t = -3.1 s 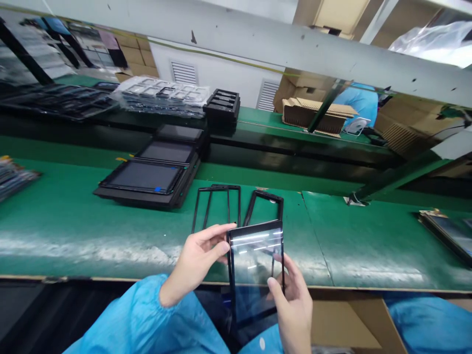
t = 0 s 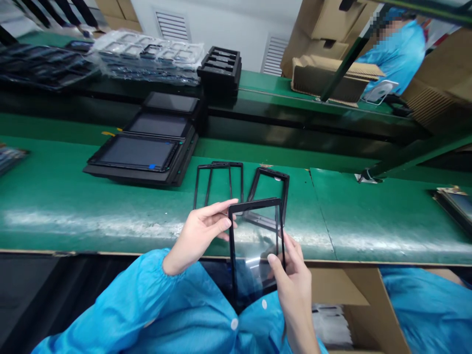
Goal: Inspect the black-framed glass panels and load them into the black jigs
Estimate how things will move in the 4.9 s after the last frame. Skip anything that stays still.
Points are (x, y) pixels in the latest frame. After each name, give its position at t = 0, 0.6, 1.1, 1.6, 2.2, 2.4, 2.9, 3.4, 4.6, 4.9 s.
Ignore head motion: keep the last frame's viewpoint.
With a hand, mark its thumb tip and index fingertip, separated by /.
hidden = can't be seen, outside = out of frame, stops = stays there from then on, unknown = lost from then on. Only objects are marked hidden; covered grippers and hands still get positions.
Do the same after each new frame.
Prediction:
black-bordered glass panel: (257, 252) (257, 251) (255, 257) (252, 271) (258, 279) (253, 259) (256, 257) (253, 258) (247, 270) (252, 271)
thin black plastic frame: (255, 251) (255, 250) (255, 257) (252, 271) (258, 279) (253, 259) (256, 257) (253, 258) (247, 270) (252, 271)
left hand: (233, 221)/(235, 201) (235, 220)/(235, 200) (237, 228)/(239, 211) (233, 237)/(237, 222) (247, 260)/(264, 235) (238, 242)/(248, 222) (237, 230)/(233, 215) (229, 228)/(227, 198) (255, 245)/(266, 238) (254, 236)/(254, 233)
right hand: (273, 251)/(280, 231) (272, 251)/(280, 231) (287, 242)/(290, 223) (287, 228)/(279, 232) (265, 245)/(262, 227) (301, 240)/(284, 244) (309, 243)/(296, 256) (304, 251)/(294, 243) (280, 250)/(270, 230) (296, 239)/(277, 239)

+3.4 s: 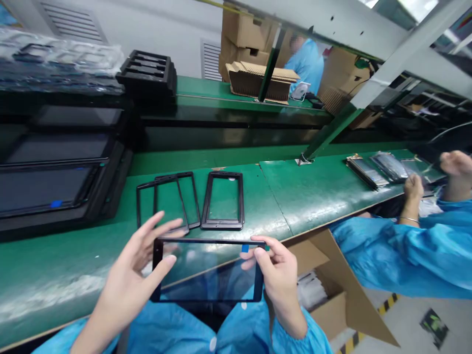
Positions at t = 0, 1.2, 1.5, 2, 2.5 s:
black-bordered glass panel: (209, 270) (204, 286) (210, 285) (212, 288) (222, 278)
thin black plastic frame: (209, 270) (204, 286) (210, 285) (212, 288) (222, 278)
left hand: (177, 248)/(171, 216) (209, 256)/(223, 243) (204, 247)/(211, 242) (198, 250)/(206, 250) (211, 259)/(218, 240)
right hand: (256, 243)/(249, 239) (232, 252)/(223, 235) (248, 235)/(234, 240) (251, 237)/(238, 246) (250, 238)/(241, 238)

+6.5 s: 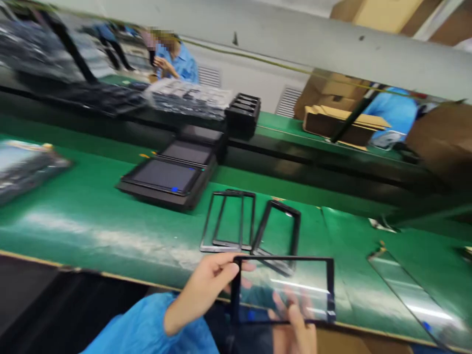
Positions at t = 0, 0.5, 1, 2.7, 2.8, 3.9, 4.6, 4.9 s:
black-bordered glass panel: (284, 290) (288, 296) (274, 302) (206, 255) (210, 258) (235, 288) (229, 307) (222, 311)
thin black plastic frame: (284, 290) (288, 296) (274, 302) (206, 255) (210, 258) (235, 288) (229, 307) (222, 311)
left hand: (246, 260)/(253, 259) (250, 267)/(253, 265) (257, 272)/(270, 267) (194, 231)/(189, 222) (190, 232)/(185, 222) (201, 255)/(207, 259) (220, 272)/(233, 259) (208, 285)/(217, 291)
right hand: (295, 304)/(297, 290) (298, 312)/(303, 296) (282, 317)/(287, 302) unknown

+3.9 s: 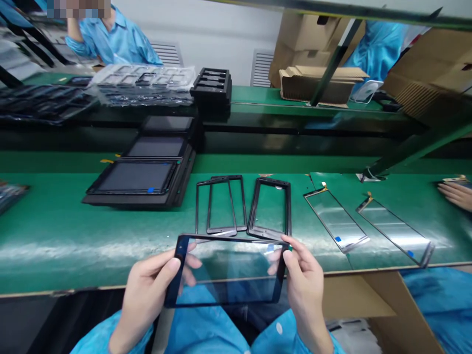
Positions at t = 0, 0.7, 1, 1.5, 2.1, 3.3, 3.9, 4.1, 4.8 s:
black-bordered glass panel: (229, 271) (229, 288) (223, 293) (138, 139) (153, 147) stops
thin black plastic frame: (229, 271) (229, 288) (223, 293) (138, 139) (153, 147) stops
black-bordered glass panel: (336, 218) (336, 218) (336, 218) (336, 218) (332, 217) (258, 291) (247, 298) (245, 299) (243, 285)
thin black plastic frame: (215, 207) (215, 207) (215, 207) (215, 207) (215, 207) (242, 271) (242, 288) (243, 291) (245, 281)
left hand: (185, 251)/(195, 253) (211, 262)/(222, 246) (197, 279)/(209, 281) (98, 129)/(114, 134) (174, 166)/(179, 164) (215, 240)/(216, 219) (213, 253)/(215, 228) (212, 254)/(216, 228) (217, 248)/(219, 222)
right hand: (285, 249)/(280, 238) (258, 259)/(256, 252) (250, 265)/(246, 253) (217, 284)/(199, 285) (322, 224)/(326, 213) (270, 275)/(281, 239) (266, 273)/(281, 239) (264, 272)/(278, 238) (261, 267)/(277, 235)

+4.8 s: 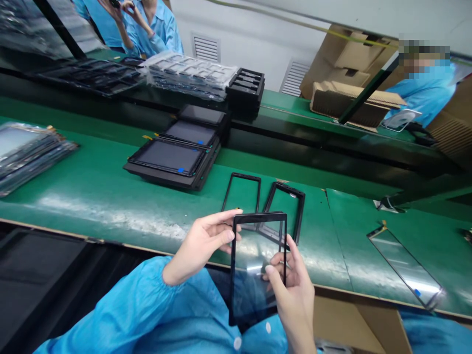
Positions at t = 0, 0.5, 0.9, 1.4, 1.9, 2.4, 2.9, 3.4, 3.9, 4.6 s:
black-bordered glass panel: (258, 268) (259, 281) (259, 283) (256, 284) (258, 284) (268, 259) (269, 260) (257, 280) (261, 275) (280, 290)
thin black plastic frame: (257, 267) (255, 280) (253, 283) (254, 284) (254, 283) (255, 262) (252, 261) (247, 280) (248, 274) (255, 289)
left hand: (238, 233)/(240, 211) (239, 245)/(243, 228) (239, 251)/(243, 232) (235, 246)/(242, 233) (242, 250)/(254, 230) (229, 233)/(225, 223) (225, 231)/(224, 216) (256, 253)/(262, 253) (264, 247)/(272, 247) (255, 249)/(258, 245)
right hand: (270, 260)/(287, 237) (299, 244)/(291, 230) (293, 244)/(285, 243) (287, 247)/(283, 242) (288, 252)/(273, 247) (313, 249)/(298, 262) (308, 260)/(302, 252) (296, 267)/(289, 261) (296, 256)/(281, 243) (305, 258)/(287, 265)

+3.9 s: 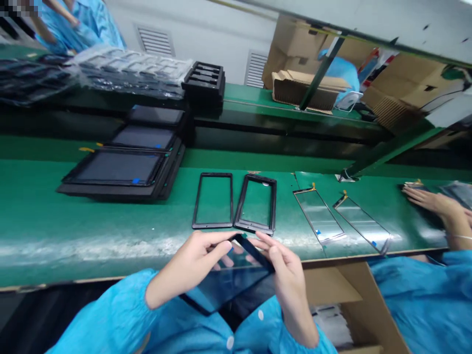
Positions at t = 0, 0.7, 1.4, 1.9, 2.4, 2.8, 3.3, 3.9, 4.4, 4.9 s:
black-bordered glass panel: (225, 273) (236, 285) (244, 265) (243, 278) (254, 248) (256, 254) (262, 251) (258, 248) (258, 244) (266, 250)
thin black plastic frame: (225, 273) (236, 285) (244, 265) (243, 278) (254, 248) (256, 254) (262, 251) (258, 248) (258, 244) (266, 250)
left hand: (235, 243)/(246, 240) (226, 247)/(232, 242) (219, 240)/(218, 227) (241, 256)/(250, 243) (237, 240)/(235, 235) (236, 254)/(239, 238) (241, 280)/(248, 244) (241, 267)/(246, 230) (239, 241)/(243, 227) (232, 238)/(236, 239)
right hand: (266, 243)/(253, 235) (275, 243)/(262, 254) (295, 249)/(287, 239) (280, 255)/(276, 252) (267, 248)/(278, 226) (269, 246)/(283, 226) (276, 246)/(292, 226) (270, 241)/(281, 224) (274, 242)/(286, 229) (271, 258)/(271, 248)

